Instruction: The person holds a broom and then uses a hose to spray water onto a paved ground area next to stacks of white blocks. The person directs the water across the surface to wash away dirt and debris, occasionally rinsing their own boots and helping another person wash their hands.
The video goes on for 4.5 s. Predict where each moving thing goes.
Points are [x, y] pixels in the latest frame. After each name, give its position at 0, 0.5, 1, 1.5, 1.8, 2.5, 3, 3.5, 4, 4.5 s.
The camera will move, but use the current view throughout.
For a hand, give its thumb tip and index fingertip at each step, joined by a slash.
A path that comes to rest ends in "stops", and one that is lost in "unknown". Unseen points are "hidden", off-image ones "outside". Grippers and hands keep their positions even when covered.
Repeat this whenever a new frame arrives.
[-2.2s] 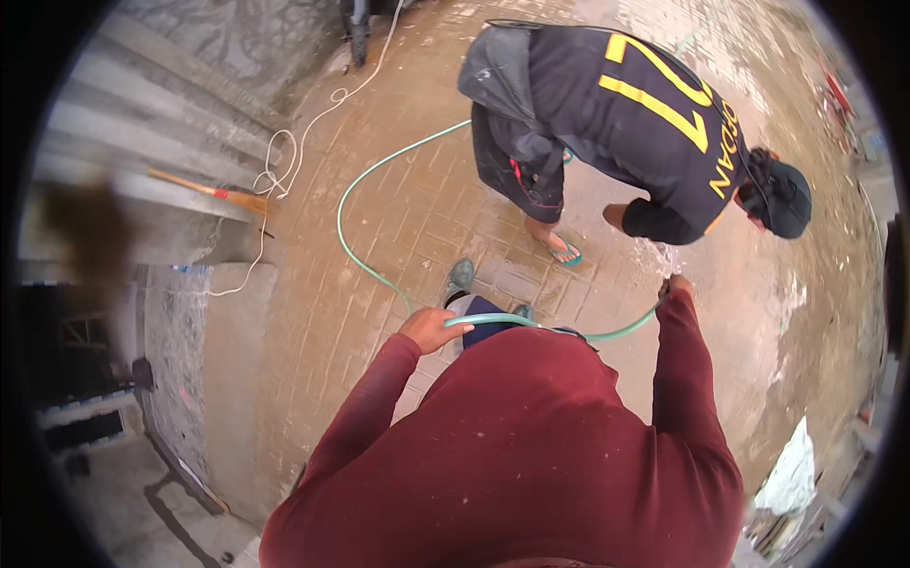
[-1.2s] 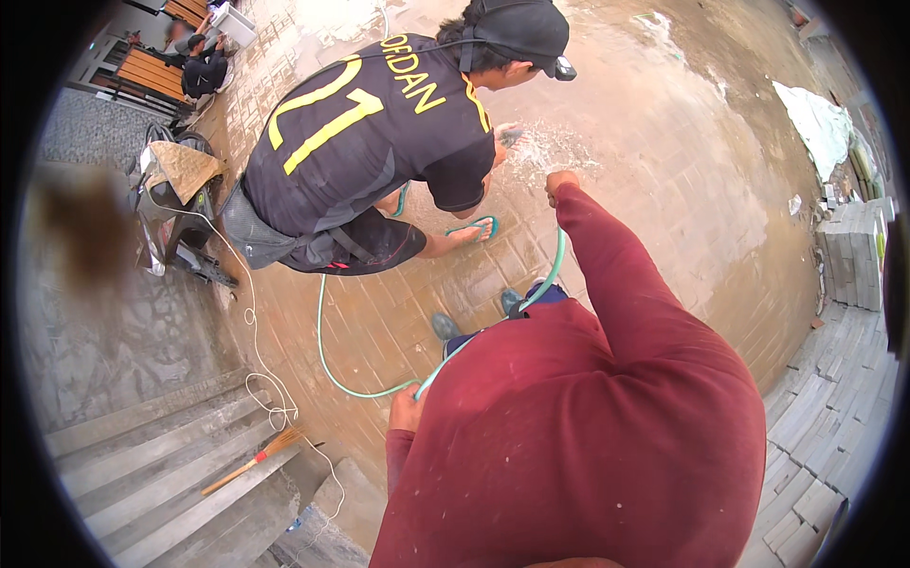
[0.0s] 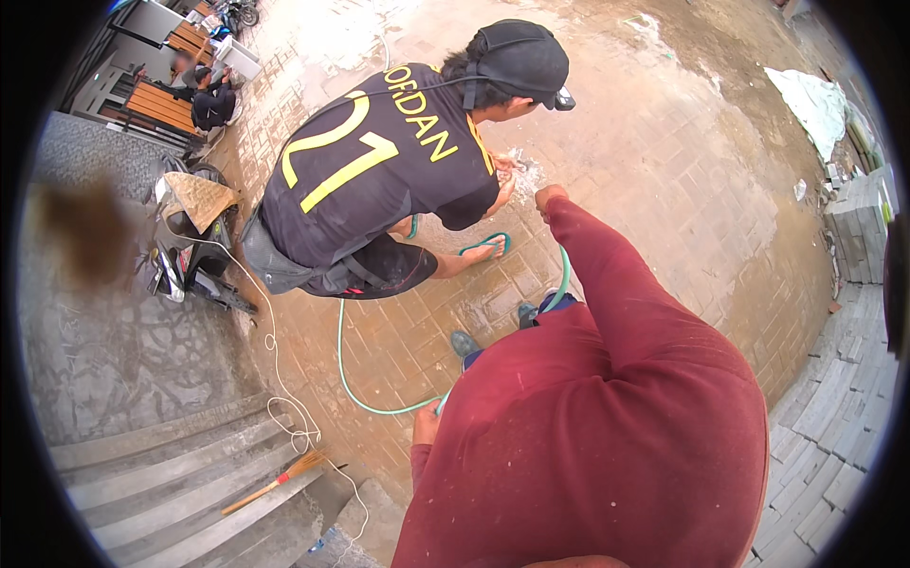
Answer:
right hand: [541, 196]/[541, 203] [536, 200]/[539, 206] [549, 201]/[551, 206] [552, 203]/[552, 210] [552, 203]/[551, 211] [568, 200]/[566, 204] [561, 202]/[559, 207] stops

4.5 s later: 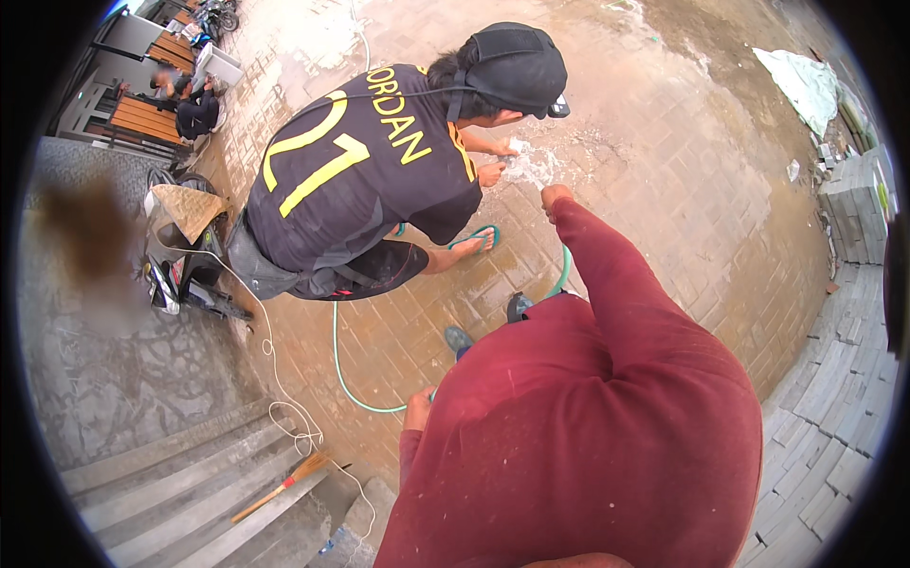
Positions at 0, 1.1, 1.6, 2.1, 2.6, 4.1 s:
green garden hose: [559, 287] [552, 281] [547, 282] [542, 278] [556, 274] [451, 410]
left hand: [446, 396]/[442, 396] [438, 395]/[435, 394] [431, 397]/[429, 397] [425, 392]/[424, 390] [436, 390]/[434, 385] [390, 468]/[387, 482]
right hand: [541, 193]/[540, 201] [540, 183]/[541, 195] [534, 184]/[536, 198] [536, 181]/[538, 191] [546, 183]/[548, 188] [448, 287]/[456, 291]

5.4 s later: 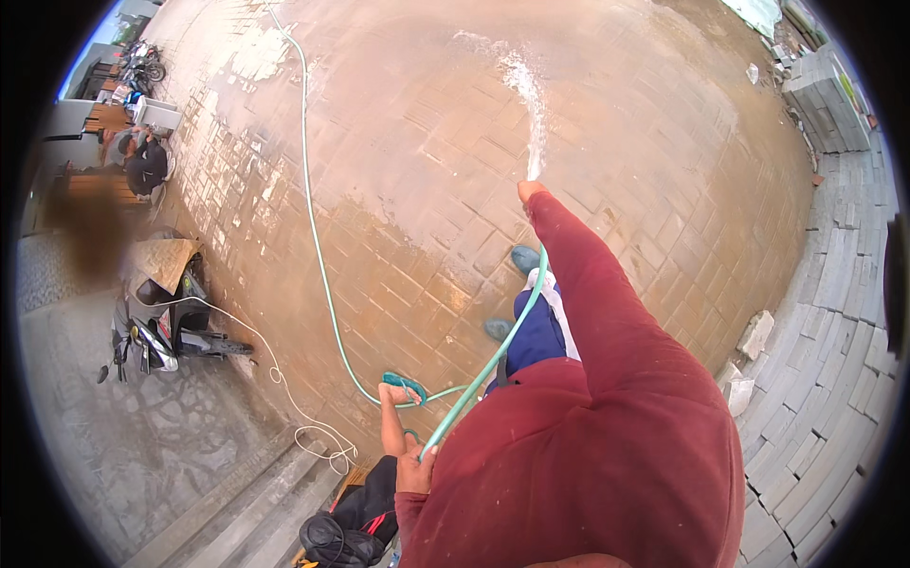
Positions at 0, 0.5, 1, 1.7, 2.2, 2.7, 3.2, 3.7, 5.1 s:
green garden hose: [500, 352] [516, 332] [516, 336] [519, 338] [540, 338] [539, 295] [556, 246] [571, 182] [650, 179]
left hand: [435, 449]/[430, 461] [427, 420]/[418, 433] [422, 416]/[414, 431] [426, 425]/[419, 437] [430, 402]/[420, 416] [423, 373]/[414, 391] [436, 281]/[425, 307] [470, 177]/[453, 198] [629, 201]/[630, 223]
right hand: [520, 188]/[519, 195] [587, 194]/[582, 197] [596, 224]/[591, 230] [608, 230]/[602, 234] [641, 257]/[634, 261] [638, 254]/[634, 263] [631, 169]/[627, 180] [658, 125]/[652, 132] [615, 82]/[614, 92]

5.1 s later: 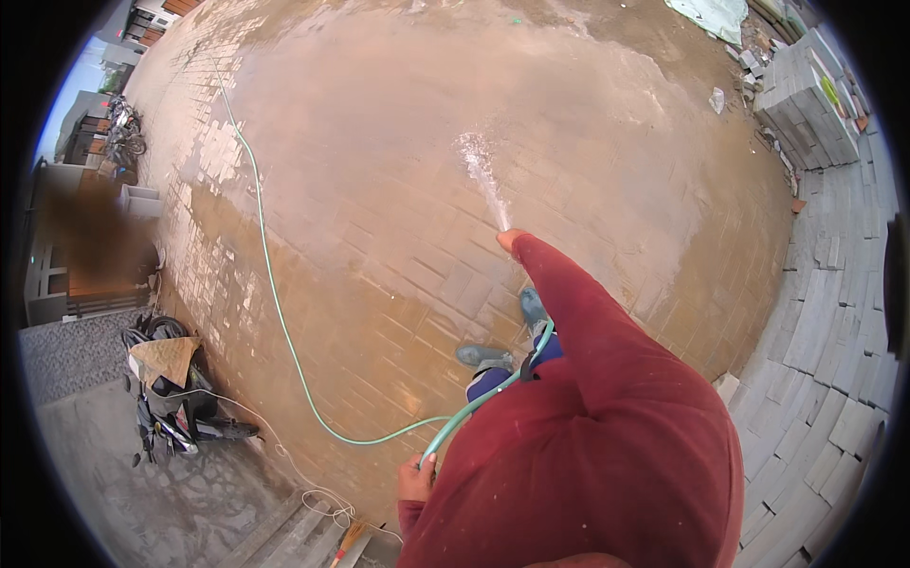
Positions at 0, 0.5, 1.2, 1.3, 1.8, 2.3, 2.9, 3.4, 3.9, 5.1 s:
green garden hose: [493, 392] [497, 381] [528, 348] [533, 344] [555, 332] [511, 363] [435, 511] outside [342, 564] [301, 542]
left hand: [433, 454]/[432, 469] [435, 460]/[435, 476] [445, 423]/[443, 437] [446, 415]/[441, 429] [451, 398]/[443, 411] [457, 434]/[451, 447] outside outside outside [271, 555]/[267, 556]
right hand: [499, 235]/[504, 239] [515, 217]/[517, 223] [598, 202]/[595, 209] [610, 204]/[606, 210] [641, 207]/[637, 215] [541, 220]/[545, 225] [442, 354]/[444, 362] [373, 488]/[376, 493] [337, 475]/[343, 480] [309, 462]/[315, 462]

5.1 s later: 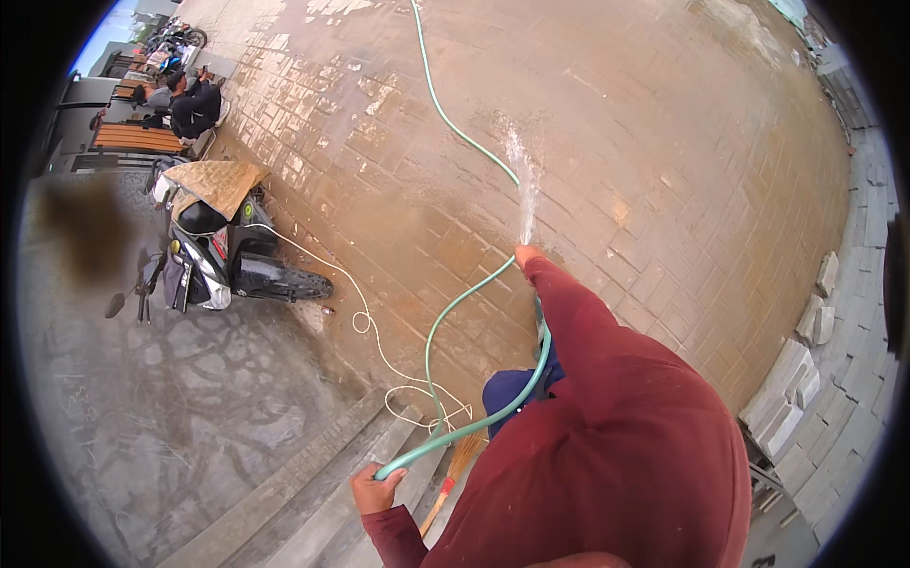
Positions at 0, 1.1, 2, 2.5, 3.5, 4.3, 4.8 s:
green garden hose: [483, 423] [416, 398] [462, 390] [481, 375] [406, 425] [421, 409] [420, 399]
left hand: [399, 471]/[385, 477] [338, 420]/[326, 422] [378, 427]/[365, 429] [388, 420]/[375, 425] [348, 455]/[343, 464] [344, 450]/[338, 457] [335, 437]/[332, 442]
right hand: [516, 247]/[518, 255] [494, 238]/[497, 241] [528, 233]/[532, 238] [575, 207]/[577, 215] [441, 320]/[451, 316] [467, 252]/[476, 251] [473, 250]/[484, 251]

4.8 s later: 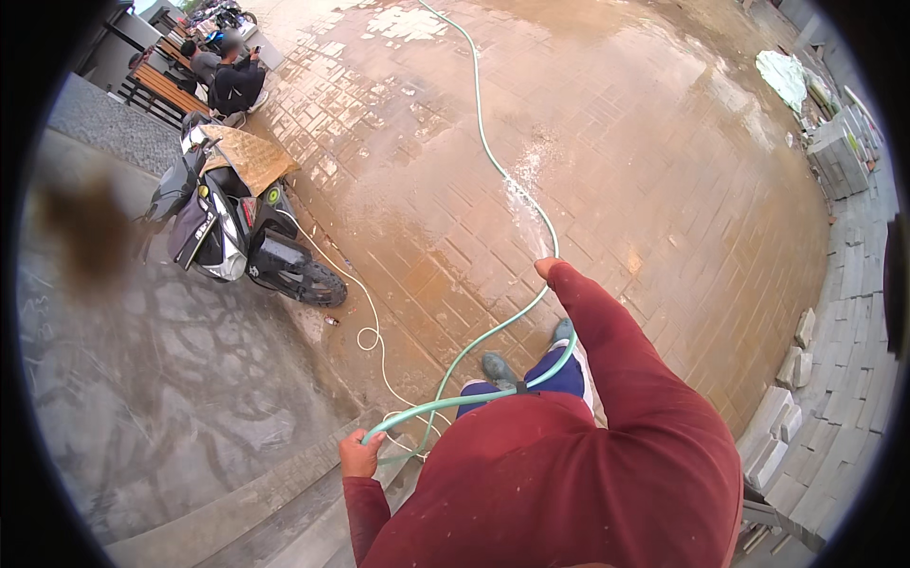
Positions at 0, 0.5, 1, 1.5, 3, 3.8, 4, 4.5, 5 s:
green garden hose: [483, 398] [478, 351] [470, 241] [481, 175] [543, 79] [562, 74] [567, 76] [586, 76] [591, 79]
left hand: [383, 435]/[375, 442] [364, 366]/[357, 379] [369, 243]/[357, 261] [400, 143]/[385, 153] [487, 32]/[475, 37] [515, 33]/[505, 37] [514, 37]/[505, 40] [535, 30]/[524, 33] [540, 31]/[527, 32]
right hand: [538, 263]/[543, 268] [560, 228]/[564, 232] [546, 176]/[549, 184] [567, 133]/[569, 142] [610, 82]/[608, 92] [600, 68]/[600, 77] [608, 66]/[609, 75] [649, 84]/[648, 93] [655, 95]/[655, 105]

